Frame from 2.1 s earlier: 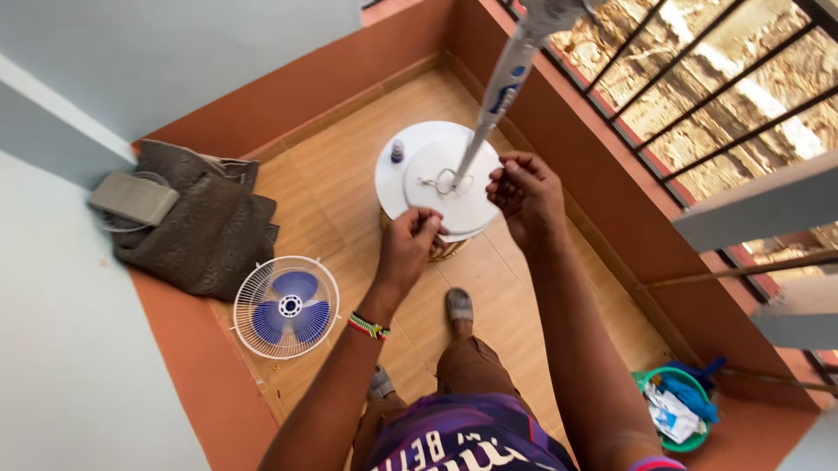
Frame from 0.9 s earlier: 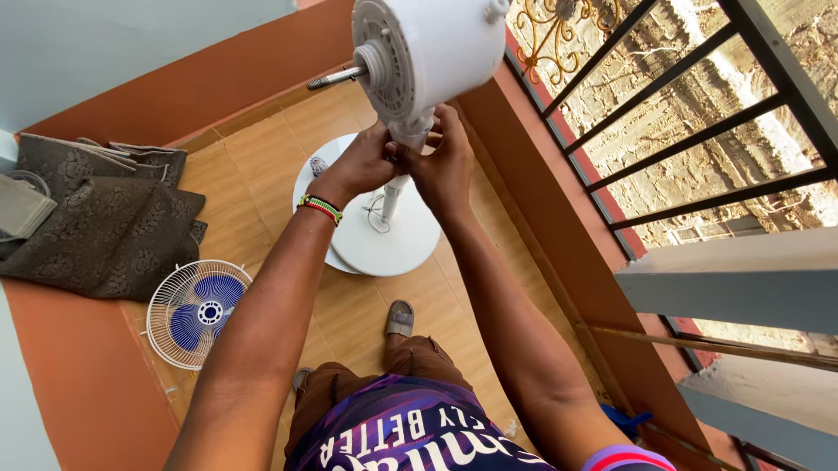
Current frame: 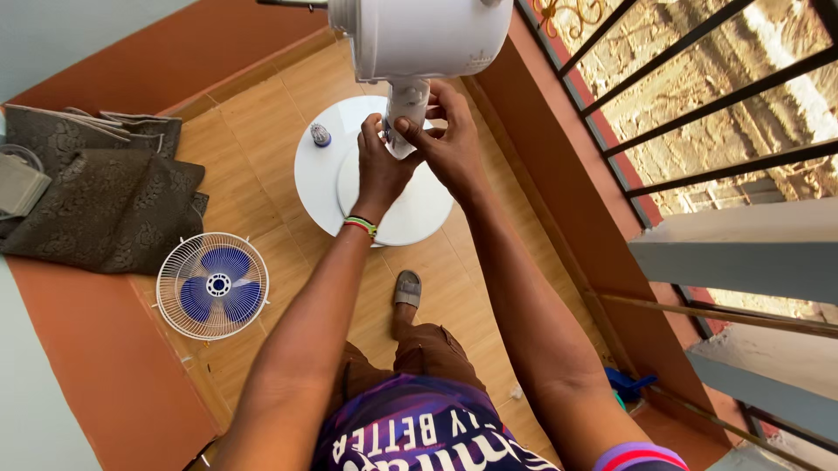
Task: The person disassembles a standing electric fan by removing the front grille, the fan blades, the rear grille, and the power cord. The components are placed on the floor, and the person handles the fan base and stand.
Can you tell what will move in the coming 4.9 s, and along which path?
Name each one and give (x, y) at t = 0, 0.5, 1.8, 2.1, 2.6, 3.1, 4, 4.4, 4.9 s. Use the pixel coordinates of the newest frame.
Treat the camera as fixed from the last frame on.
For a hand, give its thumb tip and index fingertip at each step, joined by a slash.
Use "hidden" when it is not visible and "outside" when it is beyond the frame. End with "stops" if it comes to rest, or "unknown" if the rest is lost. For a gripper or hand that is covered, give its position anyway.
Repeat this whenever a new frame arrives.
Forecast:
white pedestal fan stand with motor: (403, 141) (411, 130) (409, 114) (425, 130) stops
white power cord with plug: hidden hidden hidden (420, 153) (434, 229) (417, 246) (413, 170) (405, 187) (409, 194)
left hand: (427, 153)/(382, 119) (437, 140)/(413, 123) (419, 135)/(412, 106) (409, 163)/(399, 142) (440, 164)/(442, 179) (424, 213)/(433, 232) (381, 224)/(391, 216) (386, 239)/(388, 192) (406, 235)/(417, 210)
right hand: (397, 124)/(418, 87) (456, 107)/(448, 91) (422, 133)/(429, 93) (423, 138)/(427, 142) (441, 155)/(431, 165) (468, 189)/(445, 197) (442, 213)/(436, 211) (450, 217)/(483, 209) (416, 230)/(417, 217)

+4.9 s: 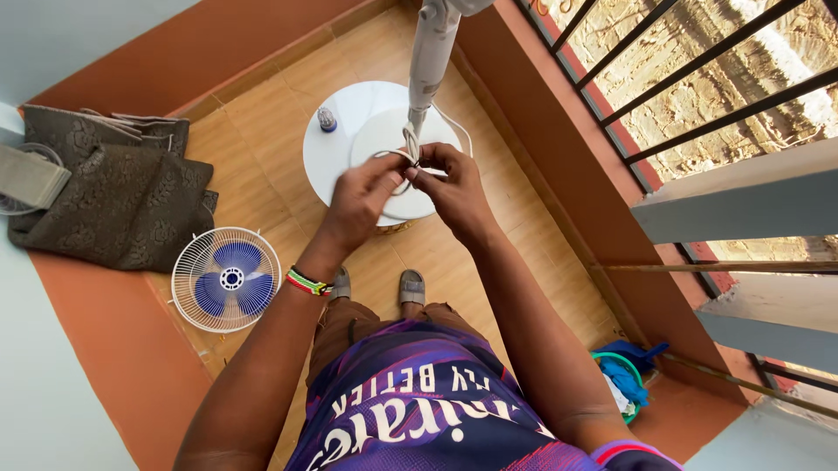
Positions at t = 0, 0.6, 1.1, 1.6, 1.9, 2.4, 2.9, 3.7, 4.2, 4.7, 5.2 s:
white power cord with plug: (405, 164) (414, 183) (433, 189) (430, 154) (422, 174) (425, 199) (443, 156) (443, 167) (426, 182) (418, 177) (418, 169)
black twist tie: hidden (430, 155) (439, 157) (435, 170) (431, 169) (432, 178) (437, 179) (444, 180) (455, 169) hidden hidden
left hand: (398, 175)/(407, 155) (404, 151)/(414, 150) (413, 154)/(434, 172) (426, 186)/(429, 170) (412, 171)/(415, 185) (426, 167)/(416, 190) (433, 157)/(427, 187) (434, 157)/(419, 193) (414, 152)/(403, 189) (380, 142)/(393, 172) (375, 140)/(393, 167)
right hand: (408, 174)/(408, 164) (433, 179)/(440, 123) (450, 171)/(452, 149) (450, 157)/(445, 189) (438, 181)/(448, 180) (444, 193)/(448, 197) (462, 153)/(437, 185) (480, 164)/(447, 196) (455, 181)/(466, 196) (485, 191)/(502, 179) (462, 154)/(448, 176)

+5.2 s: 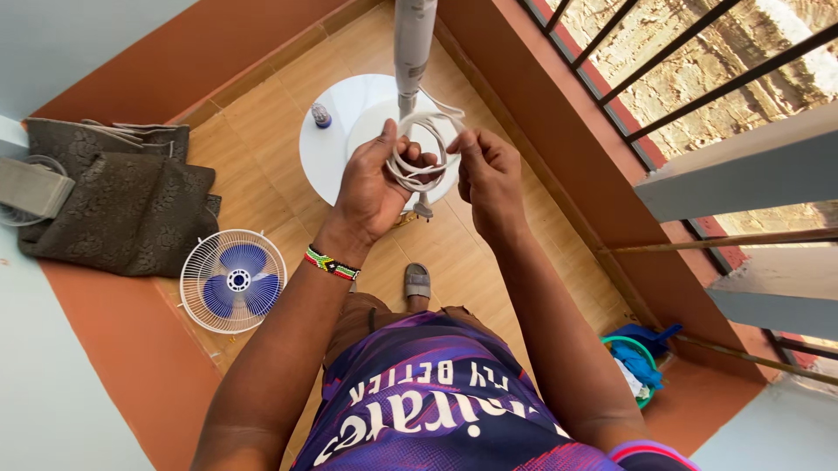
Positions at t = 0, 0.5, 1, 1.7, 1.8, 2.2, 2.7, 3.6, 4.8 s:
white power cord with plug: (424, 149) (422, 145) (431, 140) (418, 137) (416, 132) (413, 163) (417, 159) (422, 154) (411, 146)
left hand: (380, 121)/(399, 148) (401, 124)/(406, 132) (408, 127)/(420, 148) (416, 147)/(424, 145) (411, 151)/(416, 149) (397, 152)/(398, 167) (398, 171)/(393, 170) (401, 123)/(405, 137) (379, 120)/(392, 128)
right hand: (468, 132)/(455, 156) (437, 180)/(436, 196) (415, 174)/(421, 165) (414, 163)/(419, 170) (416, 165)/(424, 167) (402, 130)/(407, 139) (396, 39)/(383, 98) (431, 149)/(445, 153) (440, 154)/(435, 170)

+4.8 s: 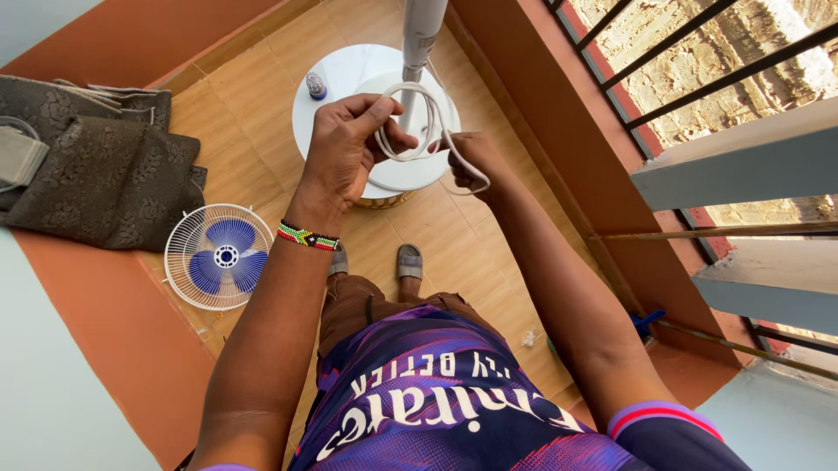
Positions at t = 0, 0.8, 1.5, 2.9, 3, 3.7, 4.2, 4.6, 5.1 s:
white power cord with plug: (415, 126) (415, 130) (419, 171) (418, 117) (431, 103) (469, 178) (532, 183) (505, 192) (552, 151)
left hand: (384, 97)/(398, 106) (389, 118)/(384, 130) (403, 156)/(409, 175) (378, 57)/(401, 59) (404, 58)/(421, 65) (478, 109)/(499, 127) (477, 189)/(472, 210) (509, 87)/(516, 102) (528, 150)/(529, 185)
right hand: (444, 135)/(437, 152) (460, 91)/(453, 114) outside/(459, 19) (435, 154)/(438, 115) (427, 147)/(439, 147) (461, 190)/(469, 216) (670, 123)/(654, 146) (543, 177)/(534, 145) (549, 164)/(526, 184)

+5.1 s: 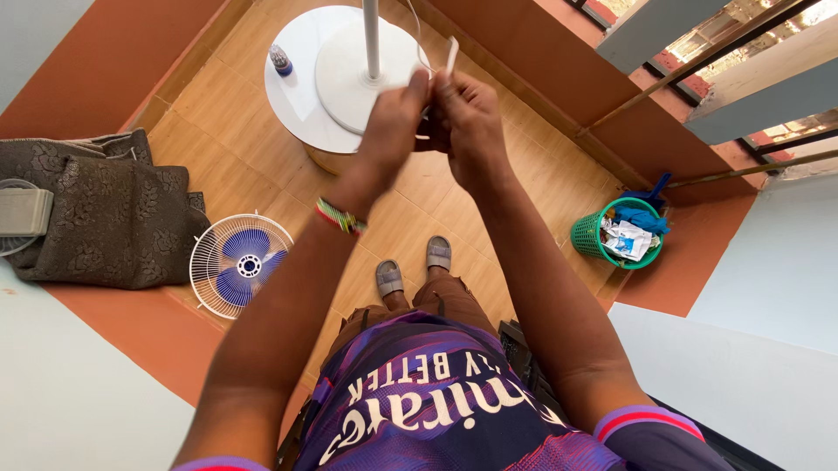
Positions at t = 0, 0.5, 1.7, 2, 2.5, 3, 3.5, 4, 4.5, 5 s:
white power cord with plug: (445, 65) (431, 114) (445, 131) (416, 90) (421, 116) (432, 123) (387, 125) (393, 152) (341, 50) (341, 50)
left hand: (421, 73)/(439, 111) (420, 150)/(434, 122) (433, 188)/(435, 200) (406, 61)/(429, 88) (441, 52)/(450, 54) (402, 113)/(420, 127) outside (375, 83)/(379, 81) (398, 116)/(385, 113) (260, 123)/(273, 123)
right hand: (445, 81)/(432, 111) (472, 26)/(457, 56) (437, 31)/(430, 52) (407, 105)/(401, 122) (468, 80)/(435, 96) (418, 64)/(417, 90) (394, 172)/(405, 169) (452, 56)/(405, 72) (442, 61)/(374, 71) (316, 124)/(324, 108)

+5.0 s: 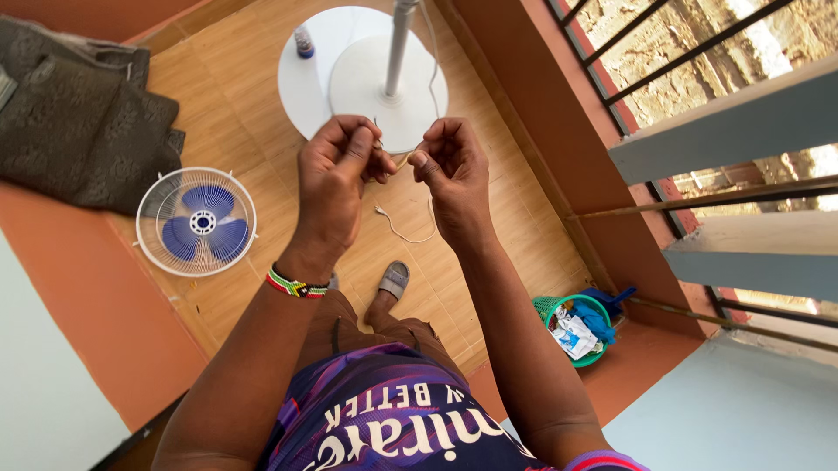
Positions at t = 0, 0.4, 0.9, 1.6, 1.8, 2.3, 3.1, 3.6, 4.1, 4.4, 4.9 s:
white pedestal fan stand with motor: (401, 26) (401, 26) (401, 26) (401, 26) (401, 26) (401, 26) (401, 26) (385, 20) (405, 77) (460, 127) (466, 226)
white power cord with plug: (429, 196) (429, 196) (429, 196) (429, 196) (429, 196) (429, 196) (429, 196) (429, 196) (404, 162) (416, 189) (433, 235)
black twist tie: (377, 128) (115, 176) outside outside outside outside hidden hidden hidden hidden hidden
left hand: (370, 132)/(381, 137) (157, 175)/(173, 173) outside outside outside outside (313, 59)/(291, 14) (386, 3)/outside (411, 51)/(396, 12) (429, 76)/(451, 55) (432, 140)/(444, 152)
right hand: (413, 150)/(424, 138) (189, 194)/(206, 184) outside outside outside outside (396, 24)/(418, 1) (371, 3)/outside (443, 105)/(457, 68) (465, 165)/(488, 153) (479, 246)/(506, 253)

